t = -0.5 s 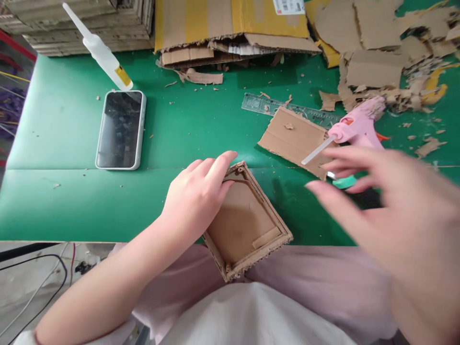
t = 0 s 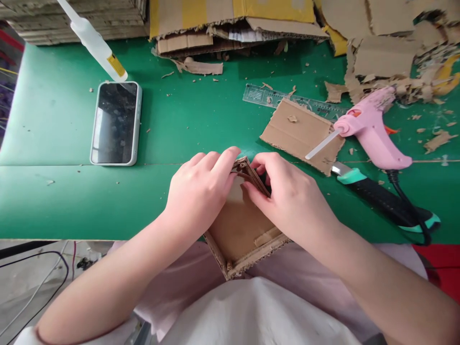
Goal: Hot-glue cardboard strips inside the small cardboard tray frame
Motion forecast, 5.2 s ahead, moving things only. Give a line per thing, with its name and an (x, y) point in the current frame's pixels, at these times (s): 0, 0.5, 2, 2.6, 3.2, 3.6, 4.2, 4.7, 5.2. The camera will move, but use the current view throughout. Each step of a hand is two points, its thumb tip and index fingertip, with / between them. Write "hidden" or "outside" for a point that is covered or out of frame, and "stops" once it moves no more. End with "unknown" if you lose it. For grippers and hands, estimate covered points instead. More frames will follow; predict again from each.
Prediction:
left hand: (228, 169)/(234, 155) (233, 169)/(231, 165) (224, 174)/(223, 172) (223, 172)/(222, 173) (225, 177)/(225, 172) (206, 180)/(214, 175) (210, 181)/(218, 177) (210, 181)/(220, 177) (223, 174)/(225, 171)
right hand: (254, 181)/(251, 170) (251, 175)/(249, 169) (246, 167)/(236, 175) (246, 169)/(236, 163) (246, 172)/(236, 165) (242, 175)/(235, 180) (240, 177)/(232, 179) (240, 175)/(227, 178) (253, 173)/(242, 153)

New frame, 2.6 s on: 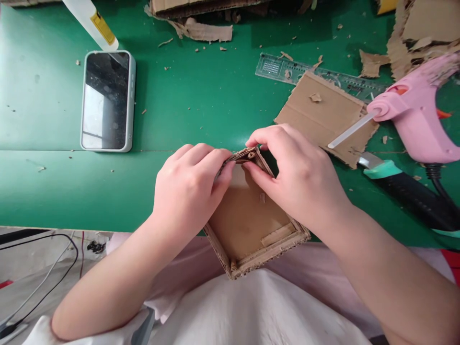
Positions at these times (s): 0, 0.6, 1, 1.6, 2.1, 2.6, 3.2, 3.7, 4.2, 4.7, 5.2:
left hand: (229, 161)/(228, 162) (231, 167)/(230, 161) (208, 170)/(218, 164) (214, 171)/(223, 167) (214, 171)/(226, 167) (229, 163)/(230, 160) (234, 160)/(232, 162) (239, 162)/(232, 162) (229, 167)/(228, 168) (223, 172)/(227, 168) (227, 169)/(227, 168)
right hand: (256, 158)/(245, 150) (256, 161)/(244, 153) (252, 165)/(243, 171) (249, 167)/(239, 170) (249, 164)/(233, 168) (265, 163)/(253, 137) (268, 166)/(253, 138) (267, 165)/(252, 138) (268, 168)/(254, 138) (269, 171)/(253, 141) (269, 171)/(253, 145)

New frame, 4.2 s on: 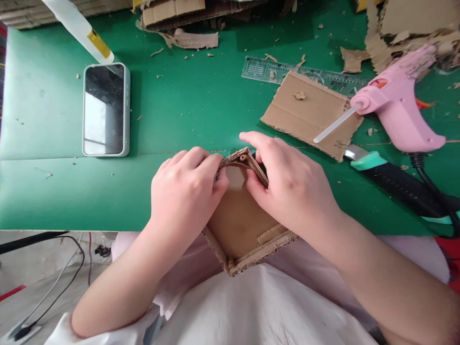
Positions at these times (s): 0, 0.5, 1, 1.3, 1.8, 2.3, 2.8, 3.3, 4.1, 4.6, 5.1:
left hand: (219, 165)/(220, 166) (214, 170)/(219, 166) (218, 167)/(219, 167) (217, 169)/(220, 166) (216, 171)/(222, 166) (221, 166)/(222, 166) (217, 172)/(224, 161) (195, 188)/(214, 180) (198, 188)/(219, 183) (214, 180)/(221, 164) (204, 182)/(204, 154)
right hand: (256, 165)/(241, 137) (257, 168)/(240, 140) (257, 168)/(240, 144) (257, 169)/(242, 143) (258, 171)/(243, 143) (255, 171)/(240, 143) (254, 170)/(239, 144) (245, 177)/(226, 177) (239, 178)/(225, 177) (259, 172)/(242, 166) (252, 185)/(245, 171)

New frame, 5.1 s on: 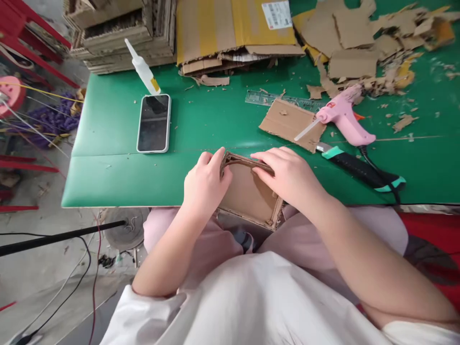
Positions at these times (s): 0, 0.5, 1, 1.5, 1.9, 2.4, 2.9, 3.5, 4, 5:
left hand: (222, 167)/(222, 149) (226, 164)/(223, 159) (225, 167)/(220, 157) (225, 164)/(226, 167) (226, 164)/(225, 167) (223, 170)/(221, 151) (229, 164)/(232, 160) (192, 168)/(195, 145) (206, 196)/(214, 187) (219, 188)/(225, 180)
right hand: (256, 167)/(250, 159) (239, 160)/(239, 160) (240, 161)/(238, 156) (238, 161)/(237, 163) (238, 161)/(237, 162) (309, 169)/(304, 167) (284, 164)/(278, 164) (246, 158)/(241, 154) (234, 160)/(232, 159) (229, 161)/(229, 161)

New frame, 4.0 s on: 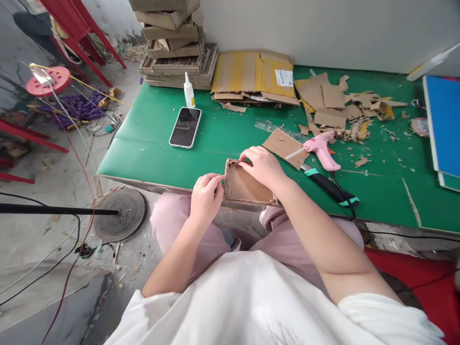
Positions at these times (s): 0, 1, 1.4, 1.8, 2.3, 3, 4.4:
small cardboard tray: (251, 182) (250, 182) (250, 182) (251, 182) (251, 182) (252, 182) (241, 172)
left hand: (218, 182)/(224, 177) (228, 180)/(233, 176) (232, 178)/(232, 175) (232, 177)/(232, 175) (233, 178)/(233, 173) (233, 175)/(232, 170) (219, 162)/(214, 148)
right hand: (242, 163)/(240, 162) (238, 163)/(237, 164) (238, 163)/(236, 163) (237, 163)/(237, 164) (238, 163)/(237, 163) (247, 163)/(241, 157) (344, 212)/(337, 205)

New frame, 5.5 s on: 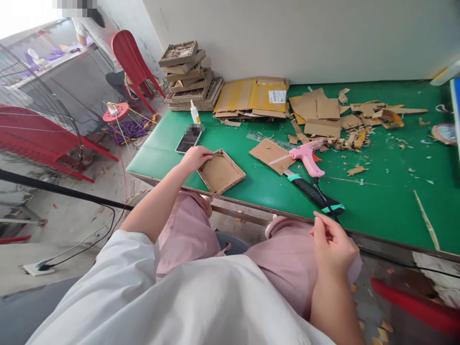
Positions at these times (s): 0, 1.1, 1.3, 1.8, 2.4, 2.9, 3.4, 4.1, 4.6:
right hand: (315, 218)/(314, 213) (224, 155)/(226, 159) (224, 155)/(226, 160) (225, 155)/(226, 158) stops

